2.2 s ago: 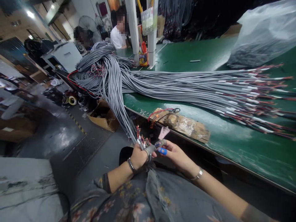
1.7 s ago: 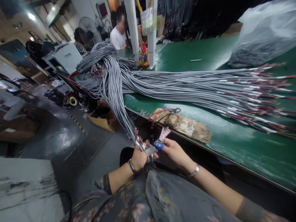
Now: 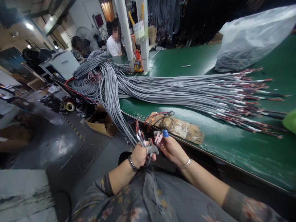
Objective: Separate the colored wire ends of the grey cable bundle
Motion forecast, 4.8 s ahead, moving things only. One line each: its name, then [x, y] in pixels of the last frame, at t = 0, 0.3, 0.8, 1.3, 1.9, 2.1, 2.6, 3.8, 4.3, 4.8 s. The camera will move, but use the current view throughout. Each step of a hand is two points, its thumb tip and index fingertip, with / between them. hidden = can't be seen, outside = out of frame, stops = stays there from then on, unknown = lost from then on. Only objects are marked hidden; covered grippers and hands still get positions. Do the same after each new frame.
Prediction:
grey cable bundle with colored wire ends: [128, 133] [127, 133] [126, 133] [126, 132] [125, 133] [126, 134] [128, 134] [132, 146] [129, 146] [125, 138]
left hand: [159, 145]/[156, 152] [156, 148]/[154, 155] [155, 144]/[153, 149] [155, 143]/[154, 149] [150, 146]/[150, 151] [152, 145]/[150, 150] [154, 144]/[153, 150] [161, 166]/[161, 153] [153, 158]/[151, 150] [153, 153]/[155, 149]
right hand: [162, 129]/[155, 135] [165, 130]/[156, 138] [161, 134]/[158, 137] [165, 132]/[156, 138] [166, 132]/[155, 136] [161, 134]/[156, 136] [164, 132]/[156, 136] [162, 168]/[161, 162] [164, 160]/[163, 158] [152, 159]/[153, 160]

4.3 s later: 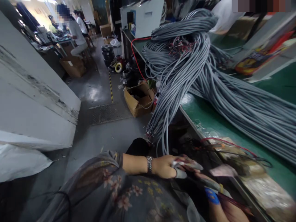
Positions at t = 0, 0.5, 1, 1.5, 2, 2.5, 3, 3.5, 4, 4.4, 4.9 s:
grey cable bundle with colored wire ends: [165, 139] [171, 130] [173, 132] [176, 136] [175, 132] [177, 133] [176, 131] [176, 129] [179, 132] [178, 131] [176, 130]
pink clip tool: [223, 171] [221, 166] [213, 162] [220, 164] [220, 165] [225, 167] stops
left hand: [191, 174]/[194, 165] [204, 173]/[199, 168] [207, 174]/[192, 170] [207, 190]/[190, 181] [202, 170]/[187, 174] [205, 183]/[185, 178] [201, 171]/[184, 174] [197, 165]/[185, 169] [205, 178]/[186, 176] [204, 172]/[186, 174] [198, 166]/[184, 169]
right hand: [204, 187]/[197, 182] [192, 175]/[186, 173] [189, 174]/[185, 171] [203, 174]/[196, 171] [203, 173]/[196, 174] [201, 169]/[193, 169] [200, 166]/[192, 168] [203, 169]/[194, 170] [200, 168]/[193, 169] [202, 167]/[193, 170] [214, 172]/[201, 176]

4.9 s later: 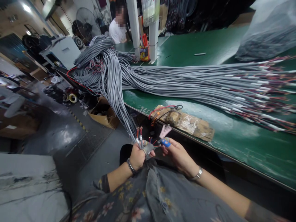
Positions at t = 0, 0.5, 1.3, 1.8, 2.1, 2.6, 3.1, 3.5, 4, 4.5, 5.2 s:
left hand: [155, 143]/[153, 152] [155, 143]/[153, 151] [160, 147]/[155, 156] [161, 146]/[156, 150] [163, 142]/[158, 148] [165, 143]/[158, 148] [161, 147]/[156, 151] [163, 141]/[157, 145] [164, 144]/[158, 149] [163, 140]/[157, 145] [162, 143]/[157, 149]
right hand: [162, 140]/[163, 147] [156, 145]/[158, 146] [155, 145]/[160, 142] [168, 129]/[160, 134] [167, 128]/[162, 136] [168, 125]/[159, 131] [167, 127]/[161, 131] [168, 127]/[159, 131] [170, 125]/[160, 131] [168, 126]/[158, 129] [171, 125]/[161, 131]

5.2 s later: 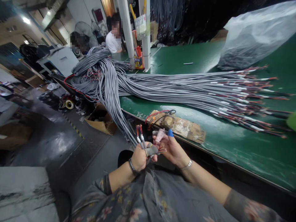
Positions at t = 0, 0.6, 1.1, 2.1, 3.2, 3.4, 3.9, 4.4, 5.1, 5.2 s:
left hand: [159, 147]/[155, 154] [160, 144]/[156, 152] [159, 145]/[157, 153] [157, 142]/[156, 149] [164, 158]/[156, 162] [161, 152]/[155, 160] [158, 148]/[155, 155] [161, 147]/[157, 152] [158, 147]/[155, 154] [158, 146]/[156, 152]
right hand: [166, 130]/[157, 136] [164, 133]/[155, 135] [165, 132]/[155, 135] [163, 132]/[158, 134] [154, 150]/[155, 153] [153, 149]/[154, 152] [166, 133]/[158, 141] [166, 130]/[156, 137] [163, 133]/[157, 135] [163, 132]/[158, 137]

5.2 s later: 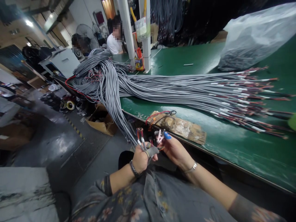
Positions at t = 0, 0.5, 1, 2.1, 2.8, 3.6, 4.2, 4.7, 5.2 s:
right hand: [164, 133]/[159, 138] [166, 130]/[153, 133] [170, 131]/[157, 138] [157, 147]/[160, 151] [165, 132]/[157, 142] [167, 129]/[157, 136] [164, 133]/[159, 138] [165, 132]/[158, 136] [163, 133]/[158, 136]

